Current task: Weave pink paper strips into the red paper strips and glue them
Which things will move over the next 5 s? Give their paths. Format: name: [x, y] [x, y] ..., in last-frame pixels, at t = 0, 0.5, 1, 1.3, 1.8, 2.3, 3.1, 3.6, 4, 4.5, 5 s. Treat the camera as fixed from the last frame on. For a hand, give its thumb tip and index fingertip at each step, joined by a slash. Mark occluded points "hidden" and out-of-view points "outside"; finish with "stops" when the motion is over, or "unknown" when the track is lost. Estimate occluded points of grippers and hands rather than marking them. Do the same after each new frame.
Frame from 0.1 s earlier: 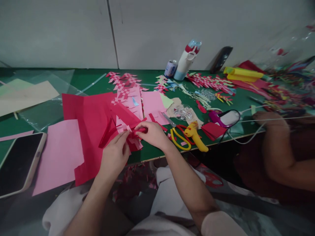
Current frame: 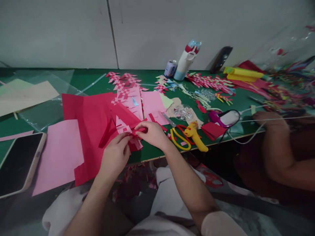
left hand: [125, 144]/[132, 136] [130, 142]/[132, 137] [131, 137]/[129, 136] [130, 137]/[128, 138] [126, 136]/[127, 137] [128, 139]/[129, 136] [128, 140]/[131, 135] [123, 145]/[131, 143] [118, 149]/[127, 149] [135, 157]/[141, 146] [134, 157]/[138, 147]
right hand: [138, 132]/[135, 130] [136, 131]/[133, 129] [140, 131]/[137, 129] [140, 140]/[134, 138] [135, 133]/[134, 133] [138, 129]/[136, 129] [138, 132]/[137, 133] [143, 142]/[135, 141] [142, 135]/[143, 135] [139, 139]/[140, 132] [138, 138]/[142, 137]

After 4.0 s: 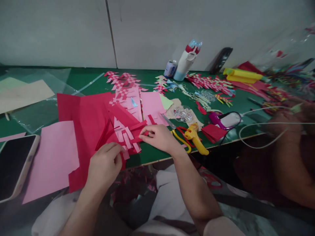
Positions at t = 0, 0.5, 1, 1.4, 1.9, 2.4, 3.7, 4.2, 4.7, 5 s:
woven pink and red paper strip piece: [129, 139] [127, 137] [128, 137] [128, 137] [128, 137] [128, 136] [122, 138] [120, 140] stops
left hand: [115, 153]/[125, 152] [133, 161]/[140, 149] [132, 160]/[136, 150] [132, 160]/[137, 150] [133, 158]/[137, 149] [136, 157]/[139, 146] [126, 144]/[128, 143] [127, 143]/[131, 141] stops
right hand: [141, 137]/[142, 138] [138, 141]/[139, 134] [136, 141]/[141, 140] [141, 131]/[144, 132] [137, 136]/[144, 138] [139, 131]/[140, 136] [128, 139]/[128, 134] [126, 133]/[130, 135] stops

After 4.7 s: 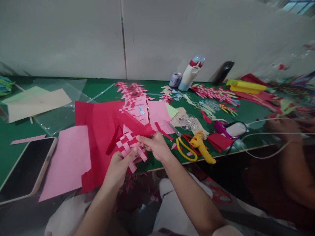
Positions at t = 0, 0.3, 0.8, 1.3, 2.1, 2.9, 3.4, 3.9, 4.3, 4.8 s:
woven pink and red paper strip piece: [130, 146] [130, 145] [131, 146] [131, 146] [131, 145] [132, 139] [134, 139] [133, 145] [124, 140] [125, 142]
left hand: [137, 148]/[139, 145] [137, 148]/[138, 146] [140, 151]/[141, 149] [137, 148]/[135, 144] [137, 148]/[140, 147] [130, 147]/[139, 147] [133, 149]/[136, 151] [130, 147]/[132, 148] [118, 143]/[121, 145] [119, 143]/[123, 150]
right hand: [136, 137]/[139, 140] [136, 137]/[140, 140] [138, 134]/[143, 140] [136, 135]/[142, 138] [136, 138]/[143, 140] [137, 134]/[140, 135] [140, 131]/[143, 138] [138, 135]/[139, 138] [130, 161]/[132, 156] [131, 161]/[136, 159]

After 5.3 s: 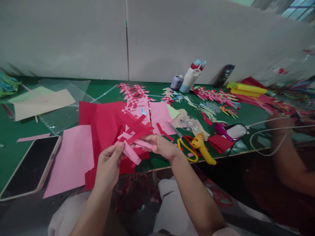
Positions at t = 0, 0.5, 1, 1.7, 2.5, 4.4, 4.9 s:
woven pink and red paper strip piece: [130, 142] [132, 144] [132, 144] [132, 144] [133, 145] [131, 150] [131, 150]
left hand: [123, 143]/[125, 145] [129, 145]/[130, 145] [128, 145]/[131, 145] [126, 144]/[128, 144] [131, 144]/[126, 138] unknown
right hand: [151, 148]/[135, 142] [135, 148]/[135, 146] [131, 152]/[136, 150] [133, 148]/[133, 148] [135, 152]/[143, 158] unknown

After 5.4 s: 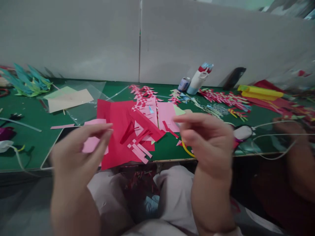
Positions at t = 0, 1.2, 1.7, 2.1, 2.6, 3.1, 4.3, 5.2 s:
woven pink and red paper strip piece: [139, 146] [138, 145] [137, 145] [134, 143] stops
left hand: [112, 136]/[112, 128] [128, 145]/[126, 142] [133, 146]/[131, 144] [129, 138]/[128, 133] [144, 151]/[142, 154] [141, 151]/[139, 151] [130, 158]/[130, 156] [135, 163]/[134, 164]
right hand: [184, 133]/[177, 120] [151, 129]/[154, 131] [153, 131]/[155, 134] [147, 141]/[150, 141] [143, 141]/[146, 142] [142, 142]/[144, 143] [141, 143]/[144, 145] [144, 146]/[146, 146]

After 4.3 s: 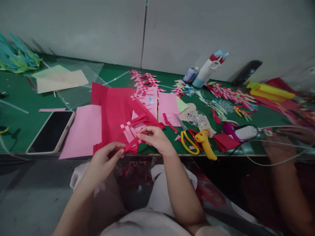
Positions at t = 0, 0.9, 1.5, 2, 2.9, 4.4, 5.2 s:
left hand: [124, 150]/[124, 147] [129, 155]/[128, 156] [126, 149]/[126, 147] [130, 146]/[130, 143] [126, 143]/[130, 140] [124, 145]/[127, 143] [123, 142]/[124, 138]
right hand: [137, 134]/[140, 136] [139, 139]/[142, 138] [141, 143]/[144, 144] [143, 142]/[145, 144] [142, 142]/[145, 144] [132, 134]/[136, 136] [138, 136]/[141, 138]

